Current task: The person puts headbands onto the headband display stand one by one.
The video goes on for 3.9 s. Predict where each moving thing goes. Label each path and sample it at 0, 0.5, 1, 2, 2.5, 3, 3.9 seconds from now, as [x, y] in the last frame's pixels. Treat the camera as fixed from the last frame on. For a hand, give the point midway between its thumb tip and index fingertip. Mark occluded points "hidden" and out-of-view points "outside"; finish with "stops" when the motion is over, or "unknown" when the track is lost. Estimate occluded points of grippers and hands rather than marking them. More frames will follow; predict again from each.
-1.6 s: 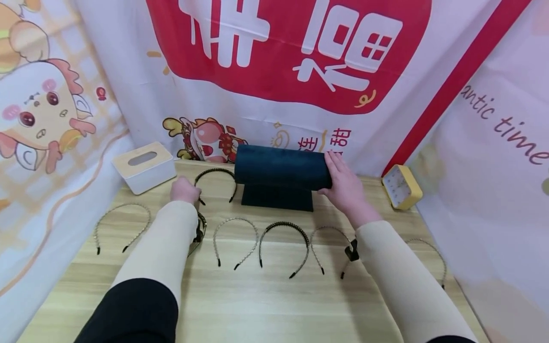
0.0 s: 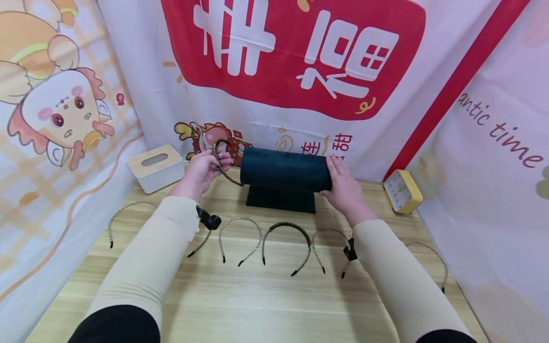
dark gold-beaded headband: [226, 162] [232, 163] [244, 161] [260, 168] [263, 167] [284, 168] [287, 171]
left hand: [217, 155] [225, 150] [235, 151] [258, 155] [264, 171] [283, 173] [212, 173]

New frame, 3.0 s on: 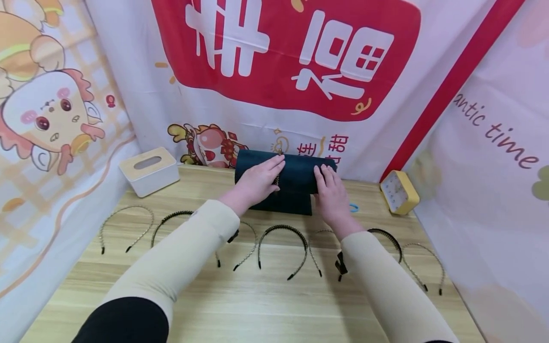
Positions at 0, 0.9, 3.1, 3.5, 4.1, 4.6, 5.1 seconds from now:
thin pale beaded headband: [127, 226] [127, 226] [130, 201] [172, 185] [217, 183] [225, 178] [236, 166]
left hand: [278, 175] [206, 176] [136, 175] [172, 167] [209, 166] [217, 162] [233, 156]

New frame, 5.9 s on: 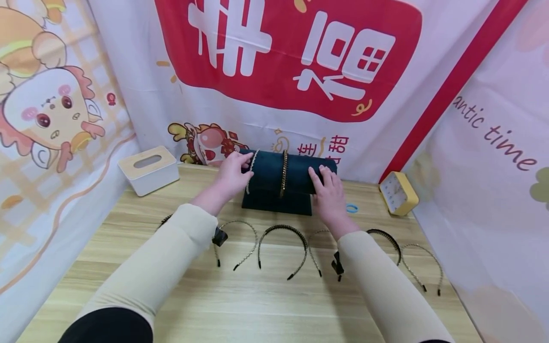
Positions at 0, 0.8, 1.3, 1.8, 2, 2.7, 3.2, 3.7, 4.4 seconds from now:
thin pale beaded headband: [251, 170] [257, 172] [266, 173] [276, 174] stops
dark gold-beaded headband: [167, 222] [167, 222] [167, 222] [167, 222] [167, 222] [167, 222] [181, 231] [181, 204] [220, 181]
left hand: [250, 163] [254, 173] unknown

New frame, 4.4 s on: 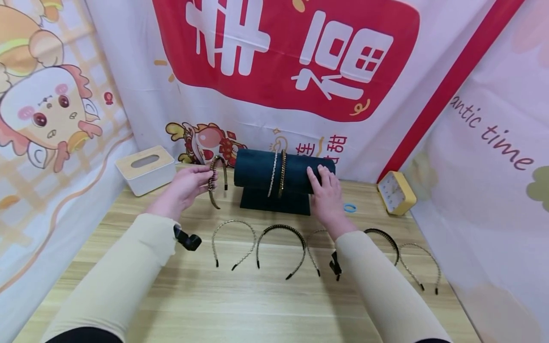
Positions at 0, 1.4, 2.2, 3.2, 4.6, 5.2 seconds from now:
dark gold-beaded headband: [218, 180] [257, 169] [265, 172] stops
thin pale beaded headband: [234, 242] [234, 242] [234, 242] [234, 242] [214, 208] [219, 173]
left hand: [209, 170] [251, 164] [263, 173] [225, 197] [211, 193] [216, 156]

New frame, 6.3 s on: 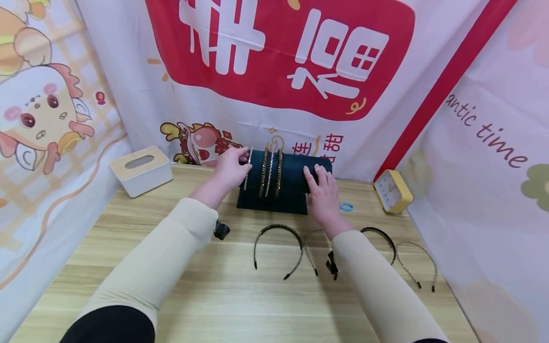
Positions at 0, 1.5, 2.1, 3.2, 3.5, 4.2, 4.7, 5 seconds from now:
thin pale beaded headband: [248, 169] [259, 171] stops
dark gold-beaded headband: [278, 248] [278, 248] [278, 248] [274, 246] [264, 243] [225, 204] [225, 164] [240, 162]
left hand: [247, 156] [257, 175] [213, 177] [261, 224] [252, 224] [208, 193] [217, 169] [234, 172]

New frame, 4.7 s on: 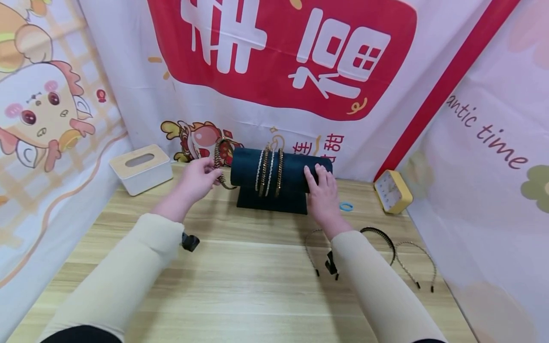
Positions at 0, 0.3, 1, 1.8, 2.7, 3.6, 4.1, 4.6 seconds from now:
dark gold-beaded headband: [226, 163] [241, 161] [246, 168] [254, 170] stops
thin pale beaded headband: [323, 252] [323, 252] [323, 252] [323, 252] [323, 252] [306, 254] [266, 258] [225, 224]
left hand: [217, 168] [235, 171] [244, 167] [253, 172] [295, 242] [283, 238] [266, 231] [224, 201]

